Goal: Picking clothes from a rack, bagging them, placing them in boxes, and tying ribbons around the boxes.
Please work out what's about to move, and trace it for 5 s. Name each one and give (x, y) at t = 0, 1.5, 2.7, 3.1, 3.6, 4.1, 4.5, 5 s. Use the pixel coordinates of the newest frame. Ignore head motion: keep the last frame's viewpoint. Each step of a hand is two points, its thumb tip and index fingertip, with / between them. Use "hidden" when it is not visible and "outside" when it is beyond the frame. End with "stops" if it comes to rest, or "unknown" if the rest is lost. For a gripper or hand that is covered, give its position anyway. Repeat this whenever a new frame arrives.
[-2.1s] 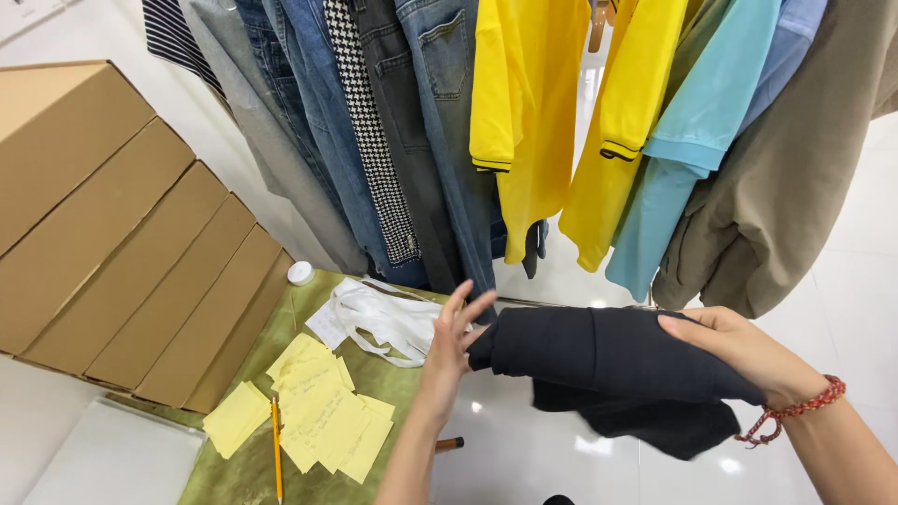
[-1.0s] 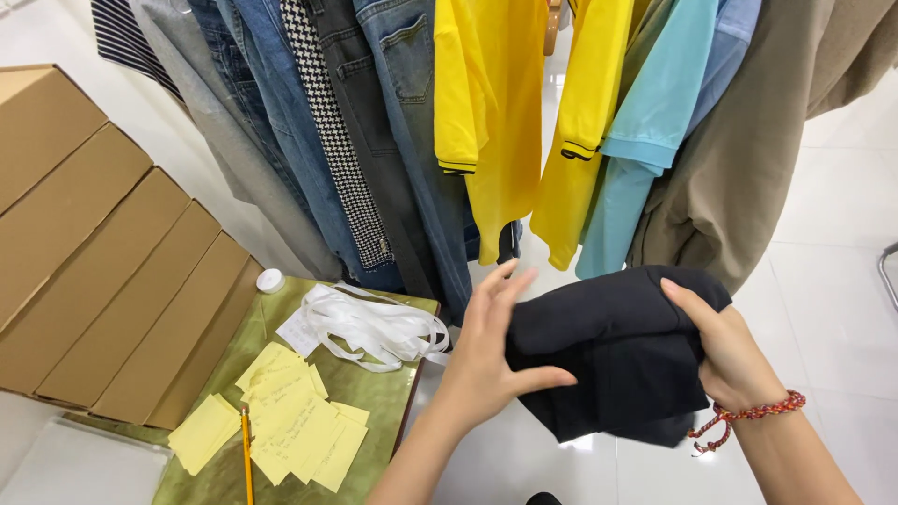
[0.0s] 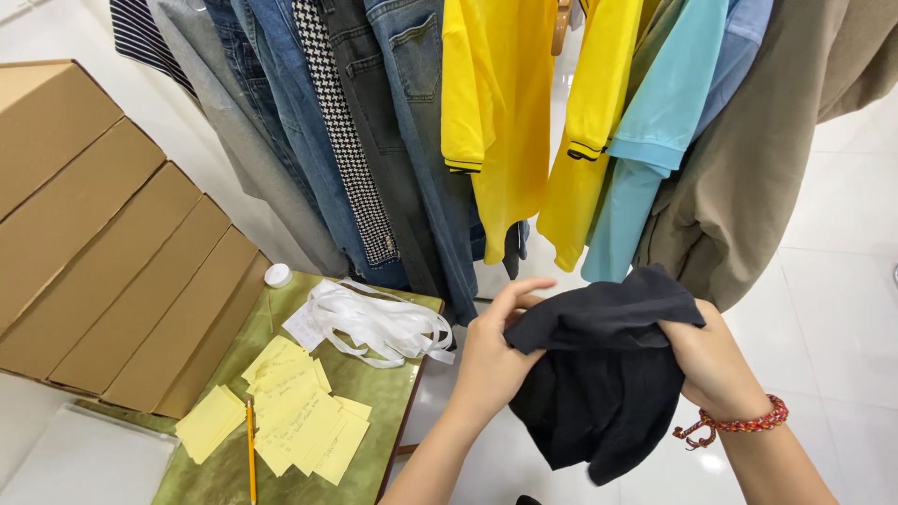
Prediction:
black long-sleeve top: (606, 362) (589, 163) (564, 161) (579, 190) (594, 264) (623, 320) (647, 317) (717, 356)
wooden hanger: (560, 22) (560, 22) outside outside (720, 223) (804, 299) (839, 314) (875, 292)
left hand: (555, 338)/(555, 290) (572, 82)/(592, 87) (582, 87)/(598, 95) (615, 103)/(632, 116) (608, 165)/(619, 172) (530, 164)/(544, 179) (550, 156)/(561, 171) (598, 207)/(604, 217)
right hand: (641, 301)/(628, 313) outside outside outside/(849, 79) (839, 228)/(736, 254) (873, 309)/(857, 322) (872, 324)/(878, 337) outside

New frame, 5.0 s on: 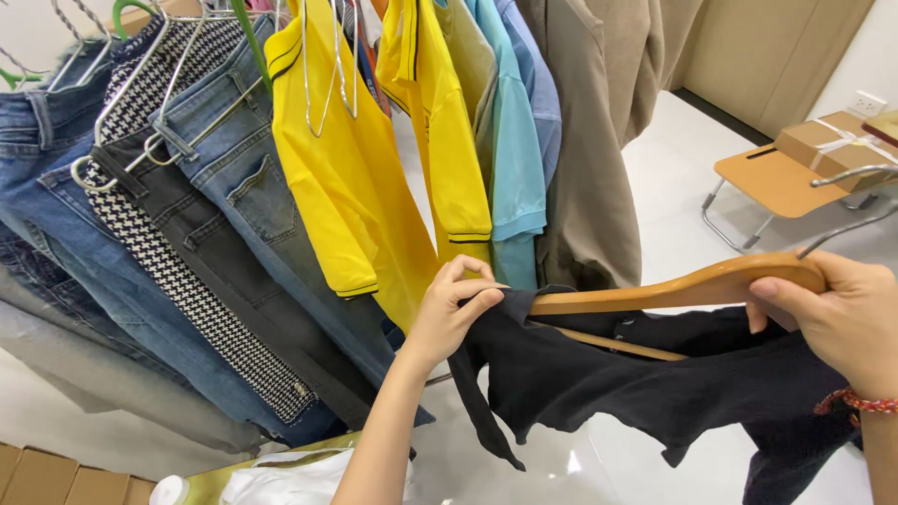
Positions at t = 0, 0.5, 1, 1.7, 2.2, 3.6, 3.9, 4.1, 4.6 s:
black long-sleeve top: (659, 390) (668, 442) (604, 412) (634, 389) (590, 398) (656, 390) (602, 400) (574, 362) (460, 198)
wooden hanger: (730, 283) (669, 309) (608, 301) (544, 276) (576, 286) (657, 261) (572, 271) (525, 220) outside
left hand: (502, 292)/(509, 297) (577, 348)/(563, 333) (516, 327)/(503, 314) (477, 327)/(468, 315) (497, 326)/(487, 313) (497, 304)/(488, 277) (457, 278)/(459, 261) (444, 246)/(438, 217) (399, 222)/(385, 201)
right hand: (750, 280)/(768, 312) (664, 307)/(682, 329) (824, 320)/(752, 355) (873, 279)/(886, 336) (714, 354)/(722, 335) (796, 352)/(806, 359) (761, 443)/(720, 412) unknown

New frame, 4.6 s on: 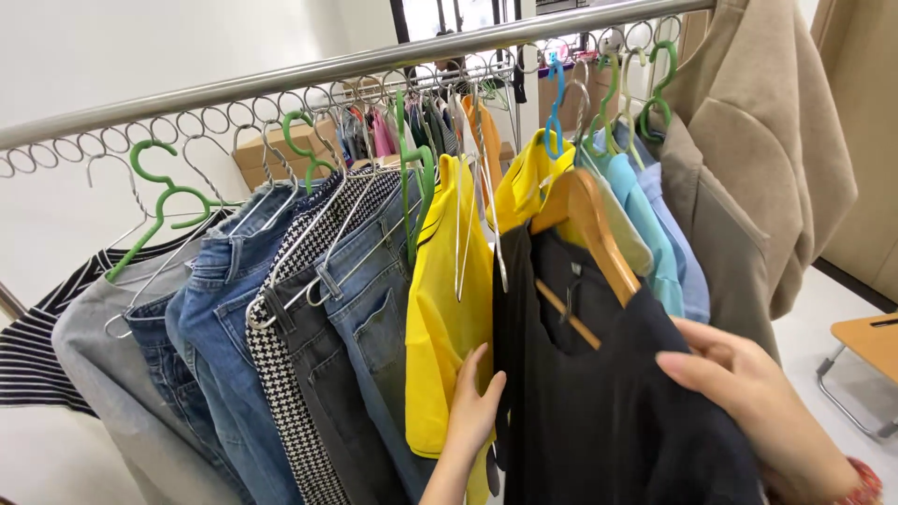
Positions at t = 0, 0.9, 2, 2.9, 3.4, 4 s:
black long-sleeve top: (596, 393) (539, 368) hidden hidden hidden hidden
wooden hanger: (578, 203) (522, 170) hidden hidden hidden hidden
left hand: (500, 373)/(485, 345) (504, 414)/(503, 390) outside unknown
right hand: (659, 361)/(625, 331) (537, 290)/(555, 248) outside unknown

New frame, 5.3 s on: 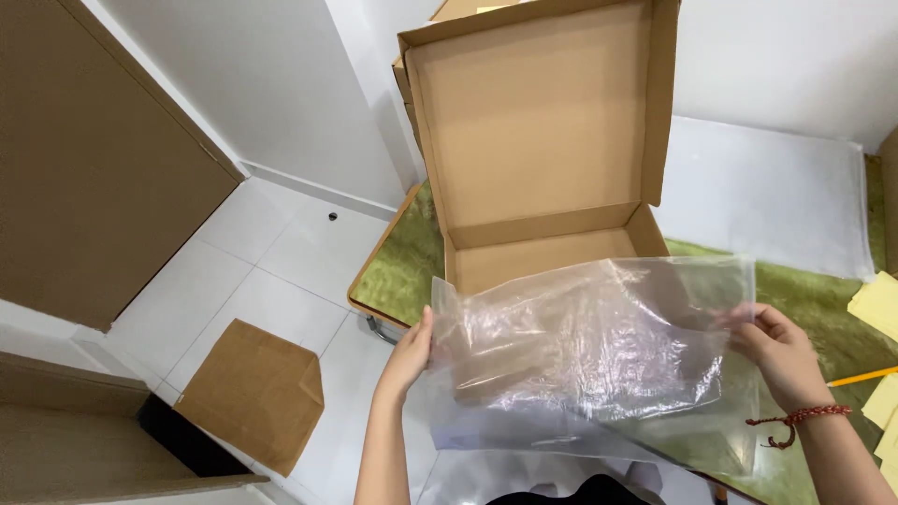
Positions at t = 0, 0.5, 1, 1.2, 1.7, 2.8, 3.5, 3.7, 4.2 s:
clear plastic bag: (592, 358) (614, 356) (630, 350) (620, 359) (631, 387) (611, 382) outside outside (818, 107)
left hand: (429, 305)/(448, 316) (451, 275)/(458, 277) (445, 265)/(453, 271) (478, 317)/(484, 317) (508, 335)/(510, 324) (467, 346)/(472, 356) (697, 228)/(707, 216) (796, 97)/(802, 72) (762, 18)/outside
right hand: (731, 322)/(727, 320) (803, 309)/(786, 319) (835, 307)/(813, 316) (802, 309)/(797, 308) (510, 269)/(502, 265) (779, 446)/(769, 451) outside outside outside

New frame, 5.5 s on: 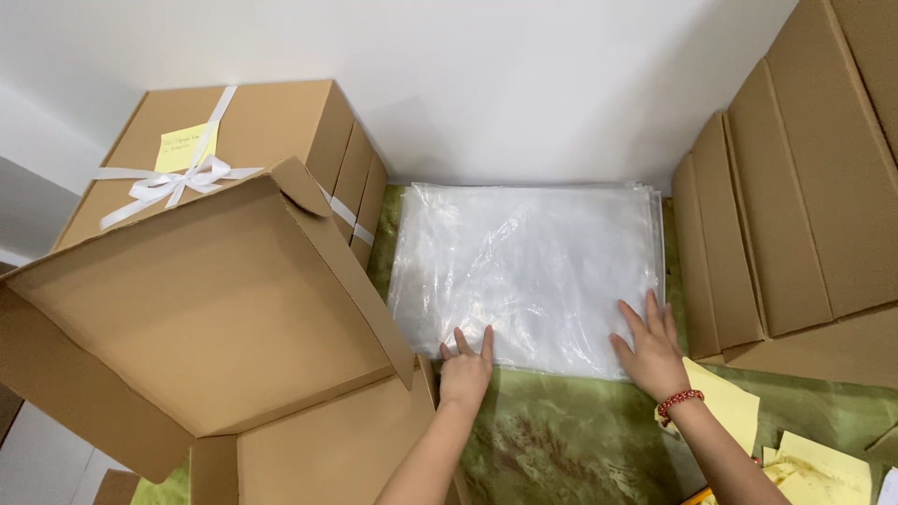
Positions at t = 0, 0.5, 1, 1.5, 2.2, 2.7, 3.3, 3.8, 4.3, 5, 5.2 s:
clear plastic bag: (530, 278) (530, 274) (497, 299) stops
brown cardboard mailer box: (267, 400) (267, 400) (267, 400) (306, 416) outside outside outside outside outside outside outside
left hand: (470, 364)/(488, 330) (469, 354)/(487, 320) (446, 437)/(455, 420) outside outside outside outside outside outside outside outside
right hand: (613, 338)/(620, 303) (615, 326)/(616, 295) (545, 313)/(541, 293) (392, 324)/(413, 328) (420, 425)/(434, 411) outside outside outside outside outside outside

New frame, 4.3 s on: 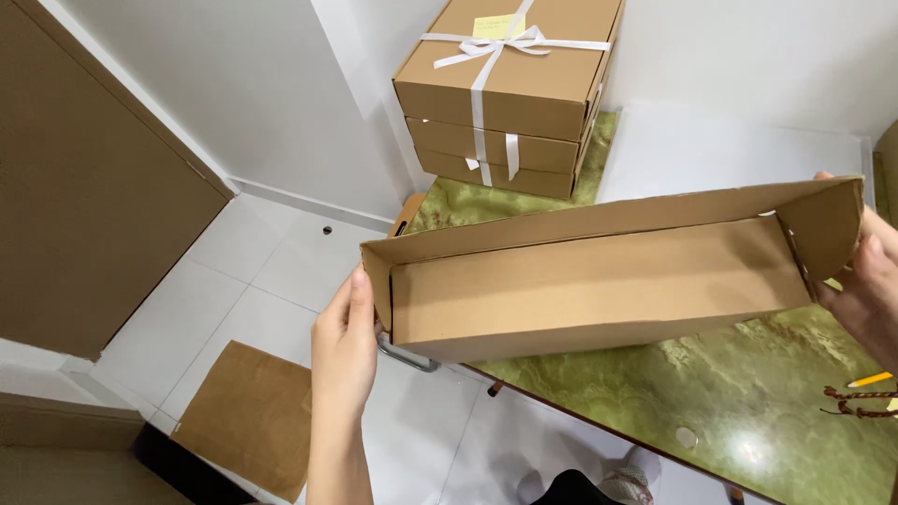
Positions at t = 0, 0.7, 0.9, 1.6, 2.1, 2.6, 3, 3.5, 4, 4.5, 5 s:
brown cardboard mailer box: (596, 278) (596, 288) (590, 290) (586, 284) outside hidden hidden outside outside outside hidden
left hand: (357, 272)/(393, 258) (374, 274)/(407, 271) (362, 277)/(402, 262) (435, 282)/(404, 246) (595, 204)/(577, 164) outside unknown
right hand: (864, 241)/(815, 187) (877, 243)/(801, 208) (865, 234)/(792, 221) (782, 257)/(753, 247) outside unknown

